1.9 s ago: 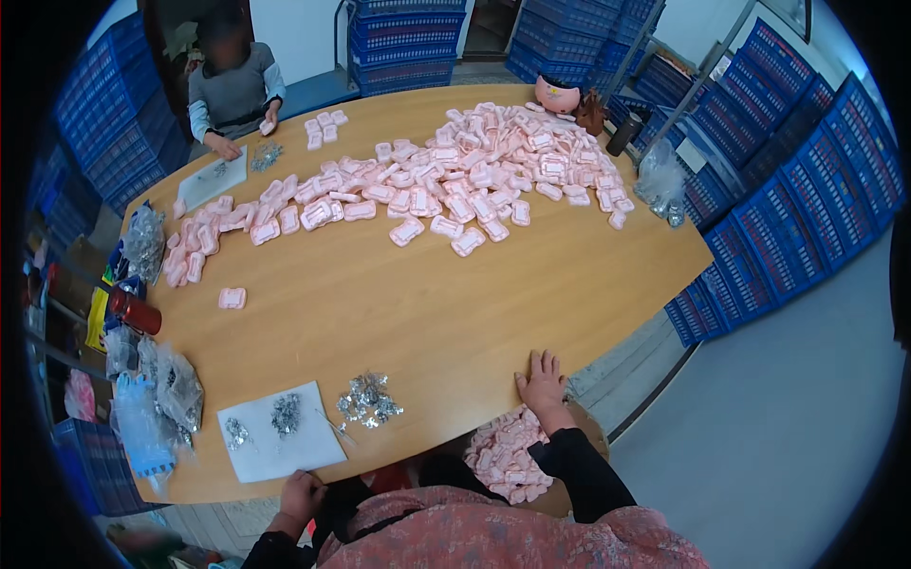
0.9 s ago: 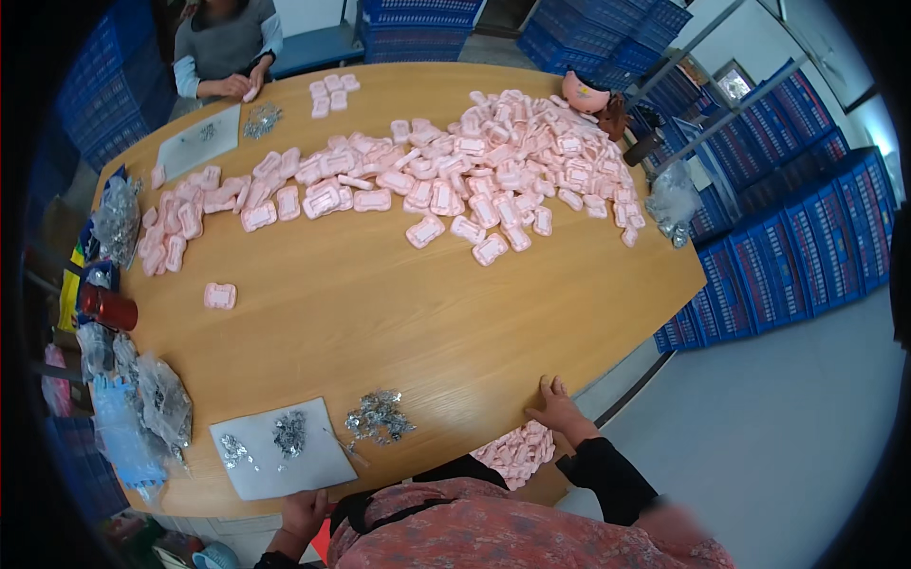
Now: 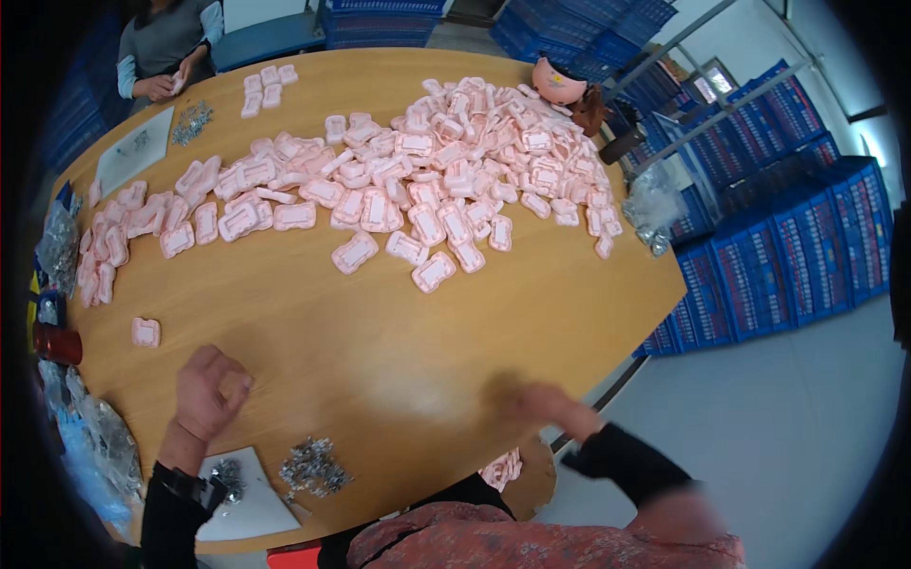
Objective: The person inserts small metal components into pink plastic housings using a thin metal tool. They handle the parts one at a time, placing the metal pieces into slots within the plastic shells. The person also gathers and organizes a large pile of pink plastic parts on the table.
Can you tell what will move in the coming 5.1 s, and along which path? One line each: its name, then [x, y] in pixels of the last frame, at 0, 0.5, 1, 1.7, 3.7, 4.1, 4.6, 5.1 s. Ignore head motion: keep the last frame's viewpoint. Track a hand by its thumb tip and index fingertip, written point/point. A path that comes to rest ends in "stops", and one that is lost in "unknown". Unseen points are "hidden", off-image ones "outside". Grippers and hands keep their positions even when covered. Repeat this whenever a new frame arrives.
pile of pink plastic housings: [434, 171] [434, 171] [446, 182] [410, 195] [396, 210] [382, 217] [364, 225] [371, 226]
left hand: [243, 379]/[235, 376] [412, 186]/[409, 140] [451, 164]/[436, 121] [403, 213]/[398, 179] [415, 148]/[416, 110] [367, 181]/[370, 155] [302, 200]/[298, 188] [308, 205]/[291, 190]
right hand: [504, 406]/[507, 387] [551, 134]/[565, 121] [527, 114]/[540, 103] [499, 153]/[496, 139] [458, 104]/[452, 103] [408, 150]/[416, 134] [469, 112]/[472, 108] [513, 120]/[521, 108]

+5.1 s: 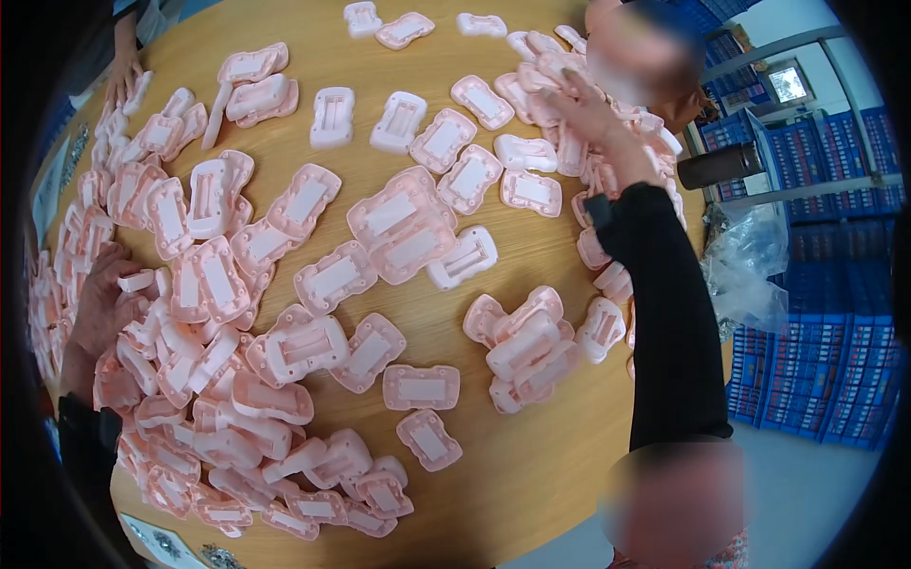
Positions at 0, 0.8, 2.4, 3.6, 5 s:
pile of pink plastic housings: [278, 277] [307, 259] [362, 259] [359, 290] [240, 340]
right hand: [548, 95]/[572, 71] [553, 40]/[568, 22] [589, 125]/[591, 109] [649, 160]/[649, 161] [209, 373]/[234, 310]

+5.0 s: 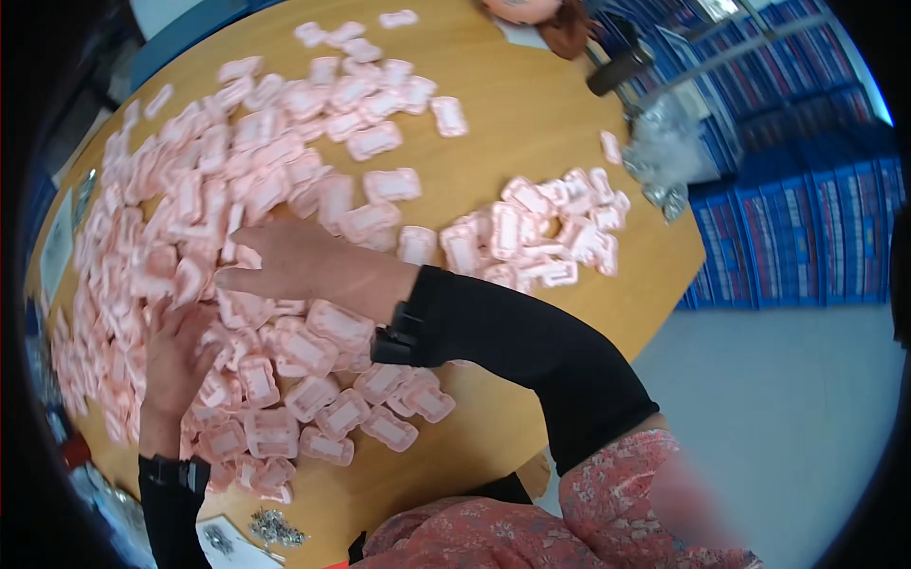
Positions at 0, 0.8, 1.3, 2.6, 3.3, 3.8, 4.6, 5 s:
pile of pink plastic housings: [263, 256] [255, 274] [250, 286] [187, 290] [232, 300] [237, 294] [187, 284] [181, 298]
pink plastic housing: [611, 147] [611, 147] [611, 147] [611, 147] [593, 284] [555, 282] hidden hidden
left hand: [214, 350]/[205, 324] [462, 428]/[479, 396] [351, 421]/[342, 381] [279, 444]/[266, 403] [364, 481]/[367, 452] [443, 458]/[458, 430] [256, 449]/[244, 422] [267, 498]/[251, 478]
right hand: [243, 274]/[258, 234] [599, 191]/[598, 183] [489, 247]/[504, 216] [372, 174]/[398, 133] [611, 226]/[614, 222] [543, 286]/[567, 275] [485, 168]/[499, 158] [405, 210]/[407, 183]

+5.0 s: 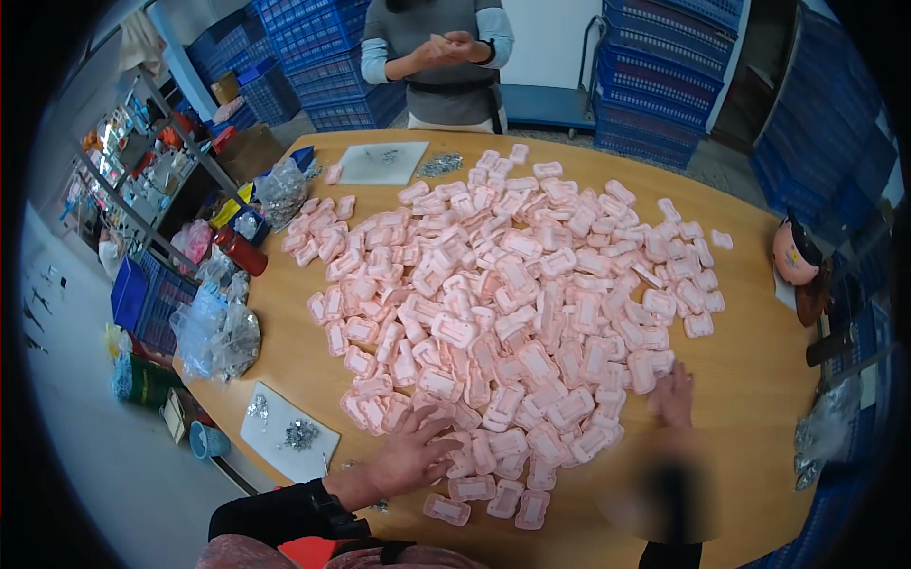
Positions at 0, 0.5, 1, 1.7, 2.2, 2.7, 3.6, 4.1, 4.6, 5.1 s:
pile of pink plastic housings: [505, 313] [503, 325] [507, 336] [497, 345] [493, 321] [479, 336] [517, 296] [479, 298] [476, 282] [473, 298]
pink plastic housing: [447, 509] [447, 509] [447, 509] [447, 509] [447, 509] [447, 497] [450, 467] stops
left hand: [446, 464]/[459, 445] [383, 462]/[393, 446] [400, 507]/[414, 488] [417, 469]/[430, 429] [370, 378]/[377, 350] [392, 445]/[384, 440] [390, 428]/[393, 420] [355, 399]/[358, 391] [309, 400]/[315, 394] [297, 432]/[303, 422]
right hand: [661, 381]/[673, 365] [651, 524]/[675, 513] [596, 443]/[634, 443] [496, 506]/[536, 473] [451, 419]/[482, 383] [454, 507]/[462, 491] [615, 363]/[649, 355] [583, 396]/[611, 377] [564, 526]/[616, 517] unknown

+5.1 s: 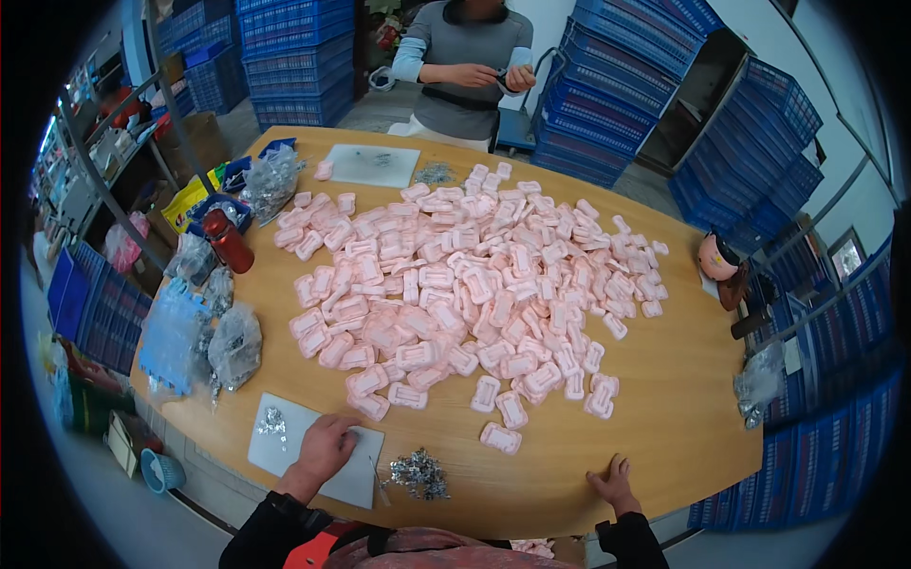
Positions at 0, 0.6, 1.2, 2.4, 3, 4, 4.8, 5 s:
left hand: [350, 437]/[358, 425] [277, 483]/[268, 473] [262, 467]/[245, 446] [242, 454]/[244, 456] [283, 501]/[285, 499] [270, 497]/[281, 481] [280, 500]/[277, 464] [280, 489]/[275, 458]

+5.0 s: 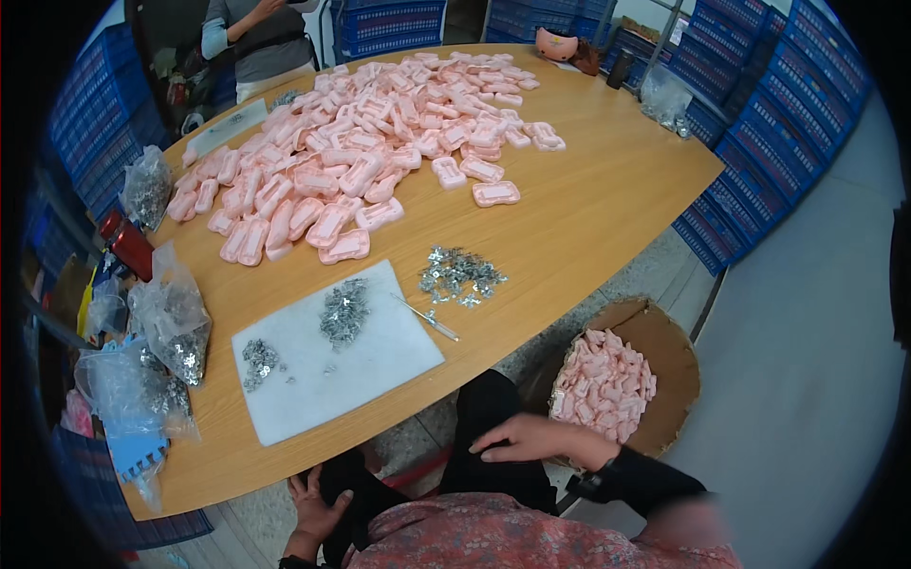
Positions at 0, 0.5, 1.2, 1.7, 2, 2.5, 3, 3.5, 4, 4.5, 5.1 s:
pile of pink plastic housings: [356, 139] [356, 139] [364, 157] [351, 141] [342, 153] stops
pink plastic housing: [495, 193] [495, 193] [495, 193] [495, 193] [499, 217] [464, 204] hidden hidden hidden hidden hidden
right hand: [486, 454]/[478, 445] [554, 141]/[571, 136] [441, 122]/[460, 112] [439, 146]/[440, 120] [503, 218]/[514, 171] [449, 219]/[474, 175] [471, 191]/[486, 177] [531, 261]/[540, 239] stops

